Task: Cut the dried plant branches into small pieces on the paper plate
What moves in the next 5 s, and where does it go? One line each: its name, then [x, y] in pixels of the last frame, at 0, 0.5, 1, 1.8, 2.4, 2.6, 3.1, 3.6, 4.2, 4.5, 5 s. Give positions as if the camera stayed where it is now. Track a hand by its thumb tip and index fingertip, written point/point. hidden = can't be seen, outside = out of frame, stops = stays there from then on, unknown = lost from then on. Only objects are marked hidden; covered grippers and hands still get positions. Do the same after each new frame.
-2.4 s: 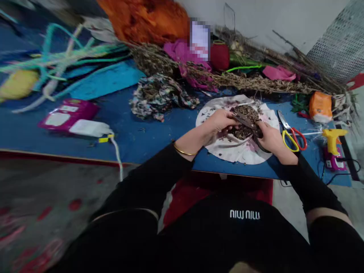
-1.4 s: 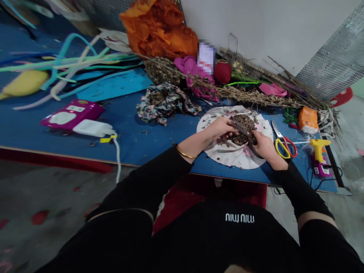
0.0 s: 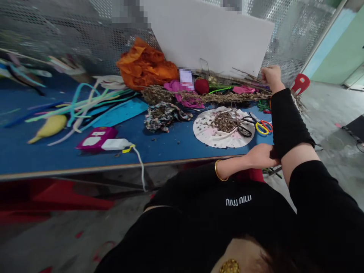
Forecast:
bunch of long dried branches: hidden hidden hidden hidden hidden [224, 94] [222, 99] [223, 99] [217, 99] [215, 100] [214, 97]
left hand: [278, 162]/[277, 161] [285, 163]/[284, 161] [279, 176]/[272, 177] [316, 166]/[315, 169] [276, 158]/[270, 160] [251, 121]/[250, 122] [226, 103]/[225, 102] [224, 101]/[223, 105] [220, 100]/[220, 104] stops

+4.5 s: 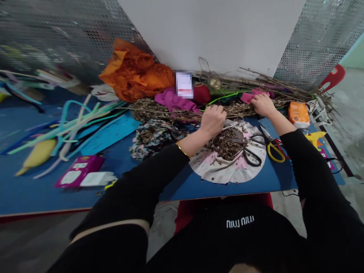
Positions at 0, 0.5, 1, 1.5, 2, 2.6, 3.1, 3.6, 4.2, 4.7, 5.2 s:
bunch of long dried branches: [219, 113] [217, 111] [216, 112] [217, 113] [210, 124] [201, 133] [173, 130] [181, 132] [148, 132] [155, 80] [149, 90]
left hand: [224, 116]/[224, 118] [221, 115]/[223, 117] [220, 115]/[221, 117] [229, 127]/[229, 126] [231, 120]/[223, 117] [219, 127]/[221, 125] [186, 123]/[192, 117] [205, 127]/[209, 125] [204, 126]/[206, 122] [173, 108]/[185, 101] [185, 99]/[208, 101]
right hand: [255, 107]/[251, 104] [264, 96]/[261, 96] [269, 96]/[266, 96] [235, 105]/[233, 101] unknown

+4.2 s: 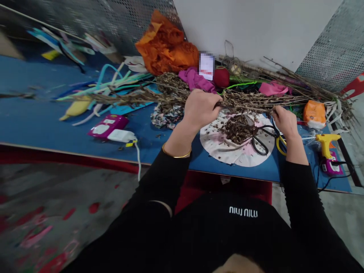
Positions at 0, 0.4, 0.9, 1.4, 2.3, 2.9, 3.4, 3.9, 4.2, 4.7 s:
bunch of long dried branches: [171, 100] [186, 51] [180, 59] [179, 65] [191, 62] [208, 62] [217, 69] [210, 75] [217, 74] [211, 79]
left hand: [221, 106]/[223, 103] [197, 80]/[208, 78] [210, 73]/[228, 82] [217, 84]/[232, 95] [226, 87]/[236, 100] [238, 98]/[247, 110] [245, 103]/[244, 112] [243, 104]/[239, 110] [247, 108]/[247, 109] [248, 112]/[243, 115]
right hand: [273, 113]/[273, 113] [270, 116]/[276, 121] [260, 121]/[264, 126] [256, 123]/[258, 128] [250, 124]/[251, 129] [246, 123]/[250, 130] [246, 123]/[250, 130] [243, 125]/[251, 131] [244, 125]/[246, 131] [248, 125]/[251, 130]

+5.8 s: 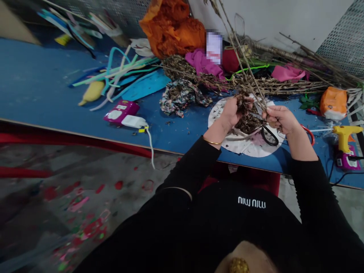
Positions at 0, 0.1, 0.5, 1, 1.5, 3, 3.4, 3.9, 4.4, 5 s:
bunch of long dried branches: [242, 57] [238, 57] [228, 62] [221, 66] [231, 61] [241, 64] [252, 61] [297, 58] [298, 70] [300, 74]
small clump of dried leaves: hidden hidden hidden hidden hidden [247, 102] [251, 101] [254, 105] [259, 114] [256, 111]
left hand: [242, 94]/[246, 101] [240, 93]/[242, 97] [231, 85]/[236, 88] [245, 90]/[239, 96] [244, 85]/[249, 92] [260, 98]/[257, 106] [266, 100]/[261, 106] [268, 103]/[265, 108] [272, 111]/[265, 118] [269, 109]/[265, 115]
right hand: [264, 110]/[265, 117] [262, 111]/[263, 118] [258, 113]/[261, 120] [262, 114]/[264, 120] [258, 112]/[261, 119] [260, 106]/[260, 117] [268, 97]/[263, 98] [279, 71]/[276, 78] [285, 74]/[280, 78] [295, 66]/[289, 76]

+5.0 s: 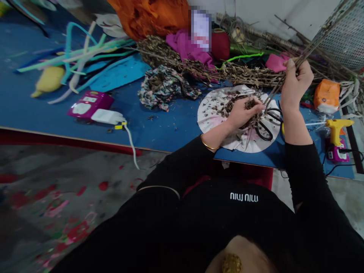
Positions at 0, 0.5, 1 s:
left hand: [264, 102]/[260, 109] [257, 94]/[251, 107] [264, 109]/[259, 112]

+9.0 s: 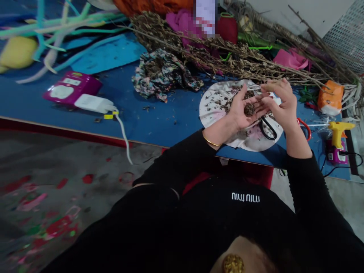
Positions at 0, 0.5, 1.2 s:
small clump of dried leaves: [249, 110] [260, 99] [249, 95]
left hand: [245, 83]/[264, 93] [267, 87]/[268, 93] [245, 94]/[246, 92]
right hand: [261, 98]/[255, 84] [259, 99]/[256, 90] [269, 127]/[273, 108]

